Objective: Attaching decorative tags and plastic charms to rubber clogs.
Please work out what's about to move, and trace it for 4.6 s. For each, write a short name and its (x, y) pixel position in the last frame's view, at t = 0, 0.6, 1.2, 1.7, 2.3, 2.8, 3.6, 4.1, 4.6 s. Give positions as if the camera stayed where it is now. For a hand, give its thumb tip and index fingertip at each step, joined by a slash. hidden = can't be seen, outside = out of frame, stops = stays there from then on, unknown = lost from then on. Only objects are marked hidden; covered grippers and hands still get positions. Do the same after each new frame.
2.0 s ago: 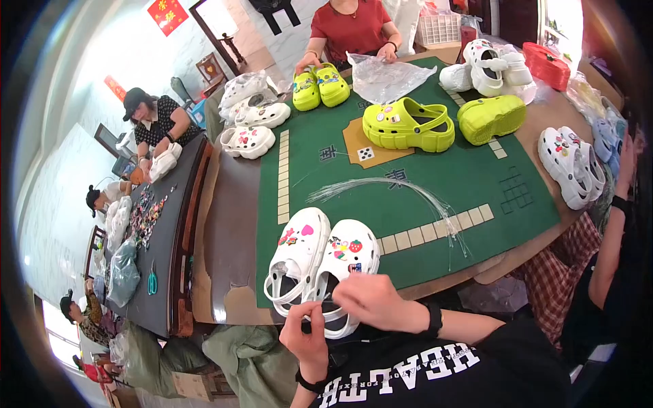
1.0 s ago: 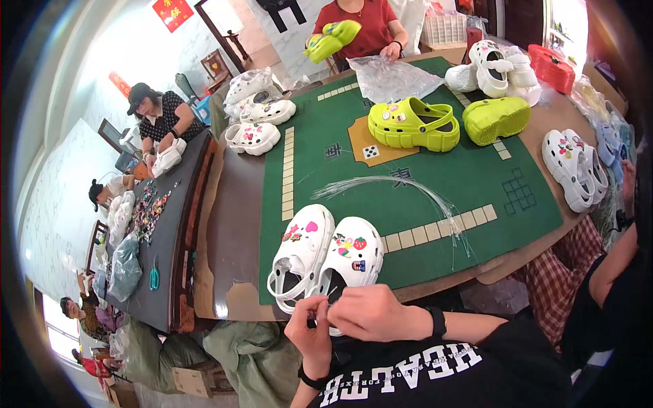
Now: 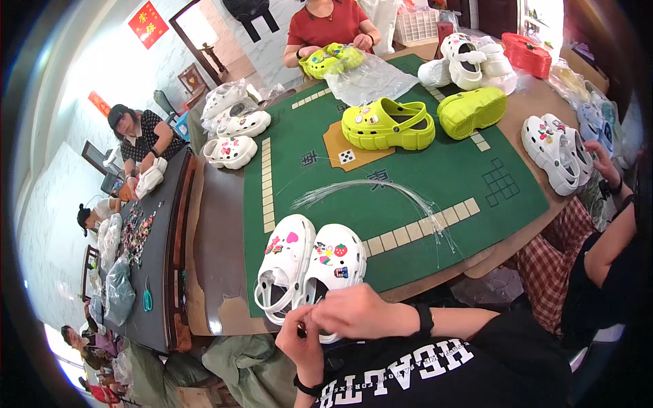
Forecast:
pair of white clogs with heart and strawberry charms: (310, 267) (310, 267) (309, 272) (302, 275) (304, 280) (373, 58) (388, 64) (361, 84) (361, 84)
lime green clog with round charms: (388, 125) (388, 125) (388, 125) (388, 125) (388, 125) (388, 125) (388, 125) (394, 128) (435, 124)
thin clear plastic tag string: (312, 306) (313, 313) (310, 308) outside hidden hidden hidden (271, 275) (275, 279)
left hand: (306, 313)/(309, 310) (307, 314)/(307, 310) (301, 320)/(304, 318) outside (172, 395)/(173, 384) (185, 350)/(188, 343) (208, 311)/(211, 308) (277, 301)/(284, 300) (312, 296)/(311, 295)
right hand: (319, 323)/(323, 317) (320, 324)/(323, 322) (325, 296)/(326, 288) (323, 311)/(291, 300) (313, 283)/(300, 280) (401, 45)/(395, 30) (404, 99)/(397, 91) (430, 129)/(426, 121) (445, 145)/(432, 143)

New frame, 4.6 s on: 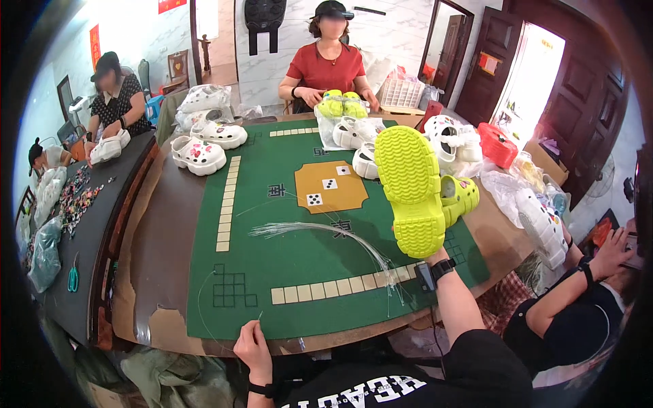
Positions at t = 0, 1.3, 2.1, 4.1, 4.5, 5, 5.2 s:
lime green clog with round charms: (410, 191) (387, 189) stops
lime green clog with charms: (459, 198) (458, 211) (435, 201) stops
pair of white clogs with flower charms: (110, 147) (110, 147) (110, 147) (110, 147) (110, 147) (194, 224) (192, 218)
thin clear plastic tag string: (219, 301) (218, 299) (219, 305) (334, 272) (336, 273) (330, 274) (327, 271)
left hand: (255, 326)/(255, 324) (256, 325)/(255, 324) (263, 324)/(262, 322) (196, 172)/(183, 154) (239, 181)/(233, 163) (170, 216)/(168, 191) (173, 216)/(166, 188)
right hand: (409, 210)/(397, 206) (442, 204)/(450, 195) (377, 255)/(369, 243) (371, 311)/(366, 307) (372, 314)/(366, 309) (367, 310)/(364, 306) (368, 309)/(364, 305)

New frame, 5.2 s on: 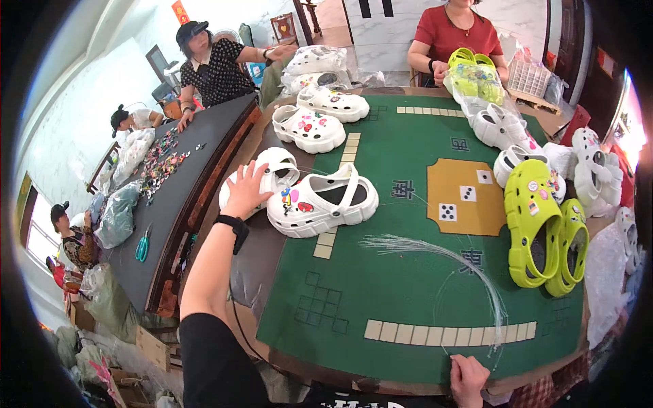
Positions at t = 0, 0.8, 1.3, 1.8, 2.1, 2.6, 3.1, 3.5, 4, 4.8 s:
pair of white clogs with flower charms: (296, 196) (334, 200) (337, 204) (343, 216) (346, 217) (413, 328) (398, 332) (396, 327) stops
thin clear plastic tag string: (437, 306) (436, 303) (431, 305) (435, 301) (436, 303) (443, 352) (395, 389) (368, 398) (394, 374) (406, 364)
left hand: (270, 197)/(265, 166) (286, 166)/(290, 158) (297, 190)/(317, 174) (332, 188)/(330, 179) (340, 201)/(339, 186) (360, 342)/(374, 348) (331, 347)/(343, 326) (326, 342)/(324, 323) (372, 387)/(384, 368) (393, 372)/(407, 353)
right hand: (460, 362)/(459, 357) (451, 366)/(450, 361) (447, 367)/(449, 364) (444, 367)/(446, 364) (443, 365)/(446, 362) (447, 360)/(450, 358) (451, 357)/(453, 354) (464, 356)/(465, 347) (413, 370)/(414, 366) (417, 356)/(408, 352)

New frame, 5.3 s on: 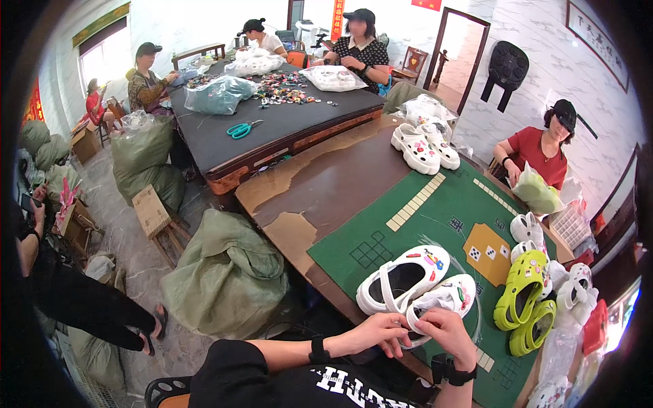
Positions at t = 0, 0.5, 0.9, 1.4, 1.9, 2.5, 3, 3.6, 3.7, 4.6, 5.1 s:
thin clear plastic tag string: (410, 326) (400, 331) (404, 335) (401, 345) (404, 340) (371, 334) (359, 324) (385, 297) (386, 295) (413, 314) (405, 326)
left hand: (406, 329)/(410, 331) (378, 324)/(376, 329) (374, 326)/(373, 328) (372, 319)/(369, 322) (356, 297)/(356, 300) (328, 277)/(330, 282) (347, 301)/(349, 301) (381, 300)/(386, 301) (381, 298)/(388, 299) (402, 313)/(408, 305) (377, 300)/(382, 299)
right hand: (417, 327)/(420, 326) (432, 333)/(433, 324) (435, 338)/(439, 336) (437, 350)/(441, 348) (452, 352)/(454, 348) (470, 347)/(460, 342) (383, 312)/(383, 307) (401, 291)/(397, 284) (403, 291)/(401, 284) (423, 320)/(428, 314) (429, 345)/(427, 335)

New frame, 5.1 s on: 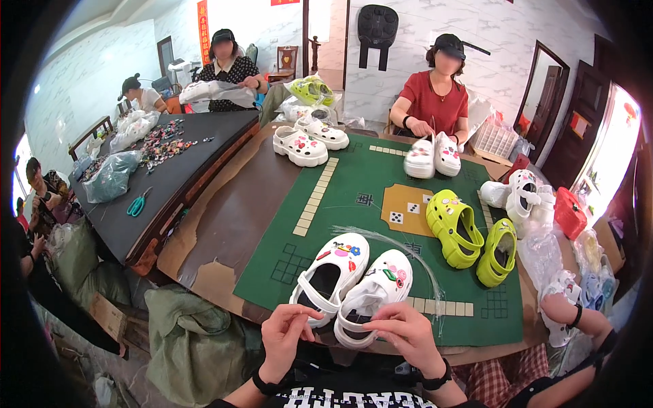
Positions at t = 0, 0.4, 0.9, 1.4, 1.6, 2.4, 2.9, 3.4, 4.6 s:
thin clear plastic tag string: (343, 326) (349, 338) (346, 335) (354, 329) (349, 333) (350, 332) (356, 328) (350, 333) (349, 335)
left hand: (304, 314)/(308, 311) (343, 337)/(350, 326) (342, 334)/(346, 326) (342, 335)/(341, 328) stops
right hand: (377, 334)/(368, 327) (350, 350)/(351, 346) (356, 339)/(361, 339) (358, 336)/(364, 337) (355, 339)/(361, 341) (360, 335)/(361, 335) (365, 327)/(367, 328) (360, 333)/(361, 334) (358, 338)/(361, 338)

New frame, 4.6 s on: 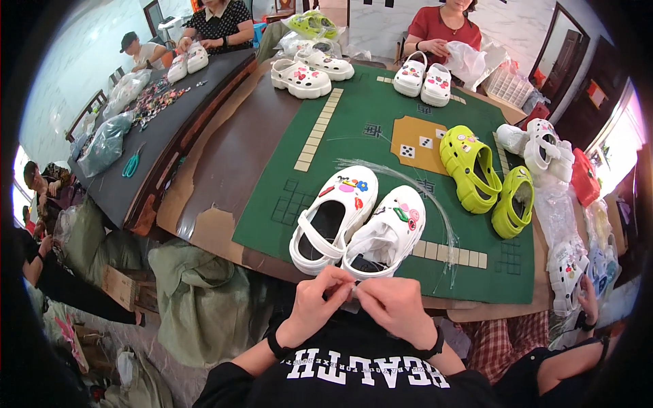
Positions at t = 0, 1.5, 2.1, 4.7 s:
thin clear plastic tag string: (355, 285) (356, 282) (357, 284) (366, 274)
right hand: (364, 289)/(368, 289) (368, 284)/(369, 283) (367, 284)/(371, 283) (374, 276)/(375, 276)

